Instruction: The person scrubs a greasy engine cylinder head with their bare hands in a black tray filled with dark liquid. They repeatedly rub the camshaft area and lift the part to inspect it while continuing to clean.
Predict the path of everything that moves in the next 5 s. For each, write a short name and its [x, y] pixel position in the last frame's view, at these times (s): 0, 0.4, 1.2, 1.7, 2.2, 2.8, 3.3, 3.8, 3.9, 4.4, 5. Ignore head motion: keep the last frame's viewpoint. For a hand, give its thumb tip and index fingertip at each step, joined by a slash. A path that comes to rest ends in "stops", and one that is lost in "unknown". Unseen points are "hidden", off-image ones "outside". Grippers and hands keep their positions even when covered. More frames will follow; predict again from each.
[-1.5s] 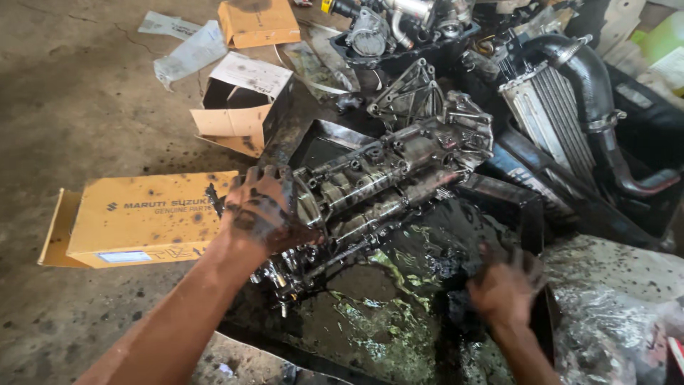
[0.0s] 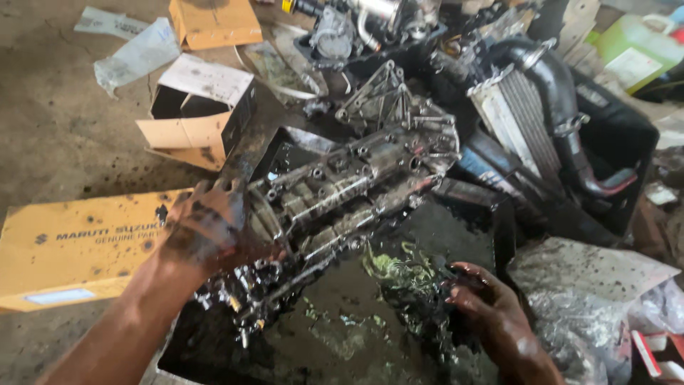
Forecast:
left hand: [279, 262]/[238, 192] [282, 271]/[243, 202] [285, 266]/[242, 203] [277, 254]/[249, 201] [269, 244]/[257, 201] [280, 251]/[253, 203] [279, 250]/[264, 196] [288, 234]/[251, 188] [286, 234]/[251, 188] [274, 241]/[248, 190] [253, 247]/[249, 191]
right hand: [460, 291]/[458, 273] [392, 224]/[388, 218] [352, 251]/[346, 187] [364, 253]/[344, 189] [351, 173]/[346, 156] [320, 208]/[308, 188] [358, 200]/[329, 155] [360, 189]/[331, 159] [373, 197]/[338, 155] [340, 223]/[308, 175] [405, 144]/[402, 134]

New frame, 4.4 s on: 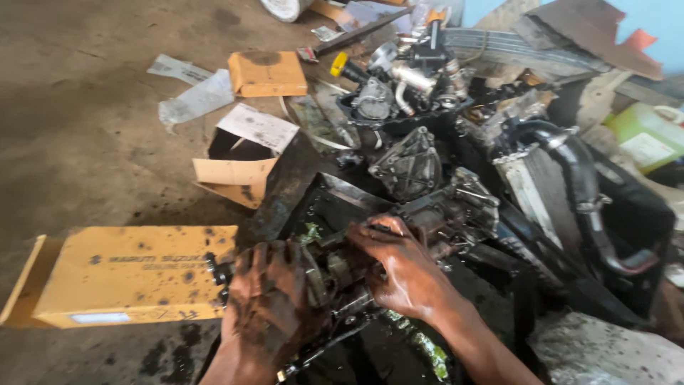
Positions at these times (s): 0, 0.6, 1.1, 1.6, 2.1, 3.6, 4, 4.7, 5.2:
left hand: [310, 291]/[292, 238] [291, 297]/[292, 239] [322, 309]/[287, 241] [321, 320]/[287, 245] [317, 323]/[299, 240] [327, 302]/[301, 215] [322, 315]/[294, 228] [322, 320]/[291, 233] [323, 316]/[300, 220]
right hand: [378, 281]/[352, 230] [446, 209]/[443, 198] [433, 260]/[407, 209] [446, 235]/[413, 198] [461, 241]/[413, 211] [452, 288]/[410, 232] [424, 274]/[439, 203] [448, 265]/[430, 215] [444, 281]/[440, 215]

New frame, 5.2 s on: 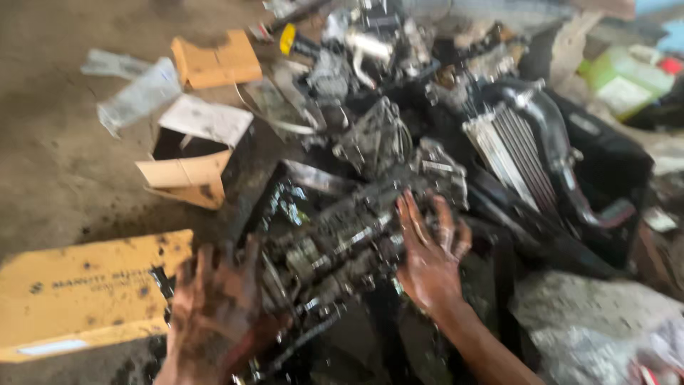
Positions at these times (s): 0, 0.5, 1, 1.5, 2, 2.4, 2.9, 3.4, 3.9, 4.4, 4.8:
left hand: [288, 324]/[252, 227] [287, 322]/[247, 229] [285, 323]/[245, 242] [236, 274]/[239, 254] [229, 281]/[236, 252] [227, 282]/[234, 259] [214, 277]/[215, 254] [213, 278]/[213, 251] [211, 268]/[215, 251] [226, 267]/[226, 255] [233, 287]/[234, 253]
right hand: [417, 267]/[404, 201] [359, 315]/[354, 247] [333, 331]/[304, 278] [321, 331]/[294, 283] [315, 345]/[277, 271] [303, 338]/[263, 258] [308, 329]/[273, 293] [296, 295]/[282, 288] [299, 368]/[275, 310] [275, 359]/[263, 308] [288, 318]/[298, 264]

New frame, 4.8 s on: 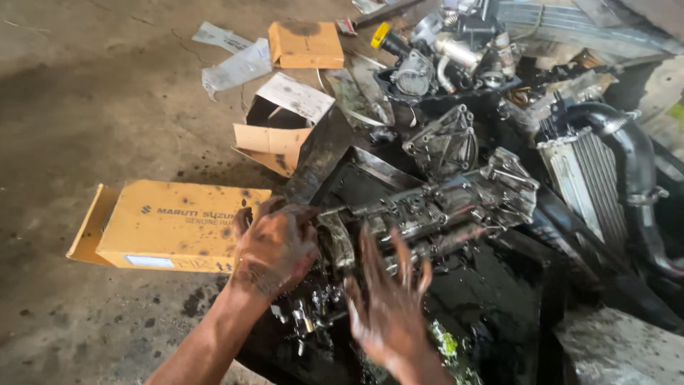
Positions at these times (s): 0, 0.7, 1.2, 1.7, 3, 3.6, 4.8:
left hand: [311, 241]/[316, 212] [309, 235]/[309, 212] [341, 232]/[310, 194] [370, 266]/[319, 201] [370, 273]/[321, 214] [369, 270]/[320, 212] [362, 268]/[316, 200]
right hand: [353, 279]/[371, 233] [377, 275]/[379, 240] [358, 296]/[368, 252] [398, 275]/[406, 232] [439, 267]/[487, 215] [460, 257]/[492, 188] [453, 264]/[471, 206]

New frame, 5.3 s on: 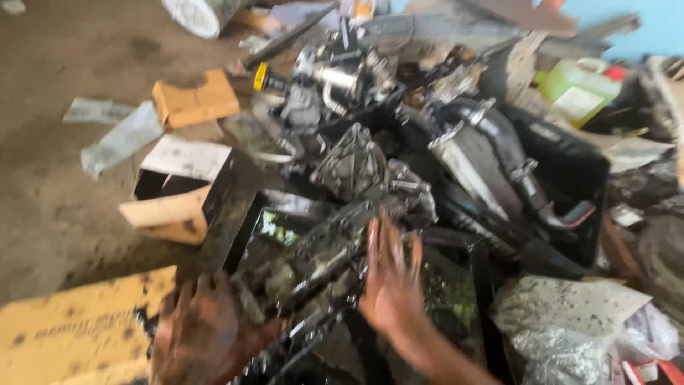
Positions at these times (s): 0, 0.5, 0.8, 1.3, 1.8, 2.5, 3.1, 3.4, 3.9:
left hand: [277, 334]/[215, 287] [275, 333]/[217, 291] [272, 335]/[210, 293] [271, 332]/[207, 295] [272, 331]/[209, 296] [267, 334]/[202, 295] [267, 336]/[207, 299] [269, 330]/[205, 297] [271, 328]/[209, 291]
right hand: [370, 298]/[379, 224] [413, 265]/[380, 227] [383, 239]/[382, 229] [385, 258]/[376, 236] [380, 239]/[389, 218] [382, 246]/[385, 222] [382, 243]/[378, 225] [386, 241]/[378, 222] [384, 236]/[383, 215]

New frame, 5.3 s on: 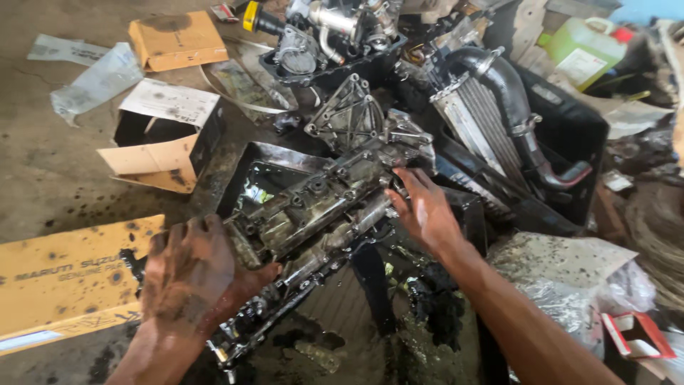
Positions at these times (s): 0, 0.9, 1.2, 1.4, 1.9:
left hand: [277, 270]/[203, 213] [271, 272]/[203, 231] [272, 273]/[202, 230] [274, 272]/[203, 230] [272, 272]/[206, 238]

